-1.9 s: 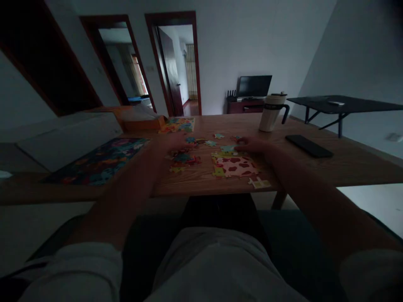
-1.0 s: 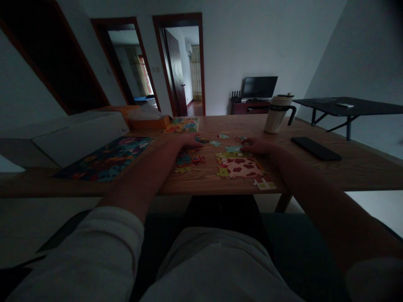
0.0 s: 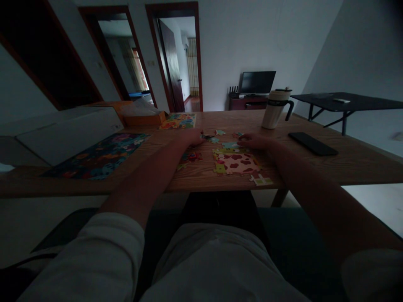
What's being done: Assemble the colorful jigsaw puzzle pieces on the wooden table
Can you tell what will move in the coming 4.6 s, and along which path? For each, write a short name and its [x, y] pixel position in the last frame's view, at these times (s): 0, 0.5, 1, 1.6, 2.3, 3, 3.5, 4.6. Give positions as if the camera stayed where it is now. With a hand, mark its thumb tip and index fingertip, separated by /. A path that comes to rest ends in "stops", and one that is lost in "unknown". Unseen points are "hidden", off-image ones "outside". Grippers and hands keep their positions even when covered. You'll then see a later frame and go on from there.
red and white striped puzzle piece: hidden hidden hidden [221, 144] [229, 135] [234, 133] [236, 135] [246, 133]
red striped puzzle piece with yellow-green edge: hidden hidden hidden [212, 137] [202, 136] [192, 126] [184, 134] [187, 144]
left hand: [206, 141]/[203, 135] [206, 143]/[201, 141] [197, 139]/[200, 137] [221, 144]/[221, 138] [204, 131]/[206, 128] [194, 126]/[192, 125] [189, 125]/[188, 130] [187, 159]/[190, 150]
right hand: [237, 144]/[238, 141] [237, 143]/[238, 141] [237, 144]/[238, 143] [224, 147]/[224, 148] [230, 137]/[232, 141] [235, 134]/[238, 137] [236, 135]/[237, 136] [246, 133]/[246, 134]

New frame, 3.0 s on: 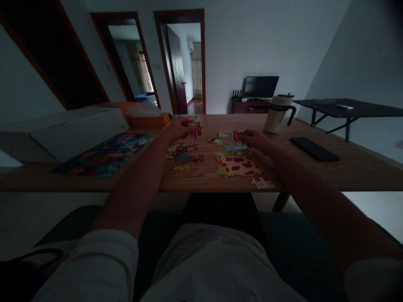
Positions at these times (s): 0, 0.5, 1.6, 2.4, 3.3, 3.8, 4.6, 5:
red and white striped puzzle piece: [237, 136] [238, 138] [249, 137] hidden [250, 135] [249, 133] [244, 138] [244, 139]
red striped puzzle piece with yellow-green edge: [195, 128] [188, 135] [190, 146] hidden hidden hidden hidden hidden
left hand: [197, 128]/[196, 127] [193, 127]/[192, 132] [190, 160]/[193, 152] [194, 150]/[195, 147] [207, 148]/[211, 139] [205, 142]/[206, 136] [181, 150]/[184, 142] [180, 146]/[178, 137]
right hand: [238, 137]/[240, 140] [238, 138]/[240, 139] [249, 137]/[248, 137] unknown

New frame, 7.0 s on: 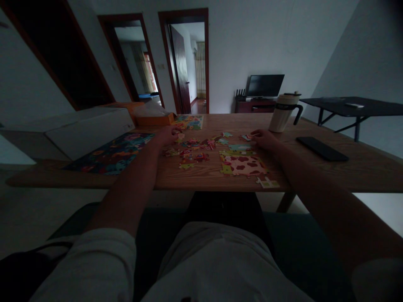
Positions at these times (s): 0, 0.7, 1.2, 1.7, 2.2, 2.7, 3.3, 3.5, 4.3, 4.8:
pale blue and red puzzle piece: hidden hidden hidden [181, 137] [188, 130] [193, 138] [202, 142] [195, 138] hidden hidden
left hand: [177, 137]/[181, 132] [178, 138]/[179, 136] [188, 149]/[185, 145] [180, 143]/[181, 137] [181, 132]/[184, 132] [198, 136]/[200, 136] [200, 139]/[204, 137] [190, 136]/[196, 133] [186, 140]/[192, 141] [183, 142]/[189, 143]
right hand: [249, 137]/[249, 136] [249, 138]/[249, 137] [250, 138]/[249, 137] [249, 138]/[249, 137] [248, 138]/[248, 138] [251, 140]/[248, 139] [248, 143]/[245, 142] [243, 143]/[241, 143] [235, 147]/[237, 147] [246, 140]/[247, 139]

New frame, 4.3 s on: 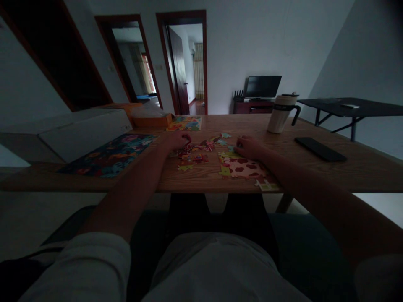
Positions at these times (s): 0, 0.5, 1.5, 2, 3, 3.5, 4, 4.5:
teal and orange puzzle piece: hidden hidden hidden hidden [245, 141] [244, 136] [251, 131] [236, 143]
left hand: [185, 141]/[190, 142] [182, 143]/[188, 144] [188, 145]/[191, 145] [193, 146]/[192, 146] [192, 146]/[192, 146] [193, 146]/[192, 146] [193, 146]/[192, 146] [203, 142]/[202, 139]
right hand: [234, 148]/[236, 148] [245, 141]/[246, 140] [247, 141]/[245, 139] [241, 143]/[240, 142] [242, 143]/[248, 133] [248, 139]/[248, 128] [252, 135]/[253, 130] [234, 140]/[236, 140]

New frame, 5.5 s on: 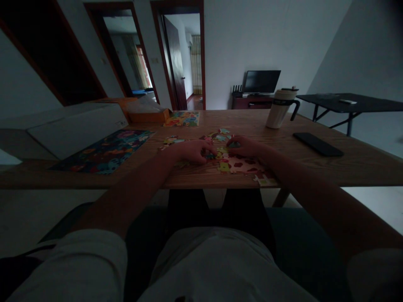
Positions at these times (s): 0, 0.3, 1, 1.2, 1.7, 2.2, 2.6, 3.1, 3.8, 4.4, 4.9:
teal and orange puzzle piece: [209, 154] [211, 155] [211, 154] [211, 152] [213, 153] [212, 155] [211, 157] [210, 160] [208, 158] [208, 163] [212, 164]
left hand: [203, 161]/[216, 157] [202, 160]/[215, 155] [204, 159]/[213, 153] [205, 158]/[214, 153] [213, 161]/[216, 151] [209, 164]/[215, 153] [208, 165]/[215, 155] [207, 167]/[214, 158] [207, 167]/[211, 156] [206, 172]/[211, 164] [209, 175]/[216, 165]

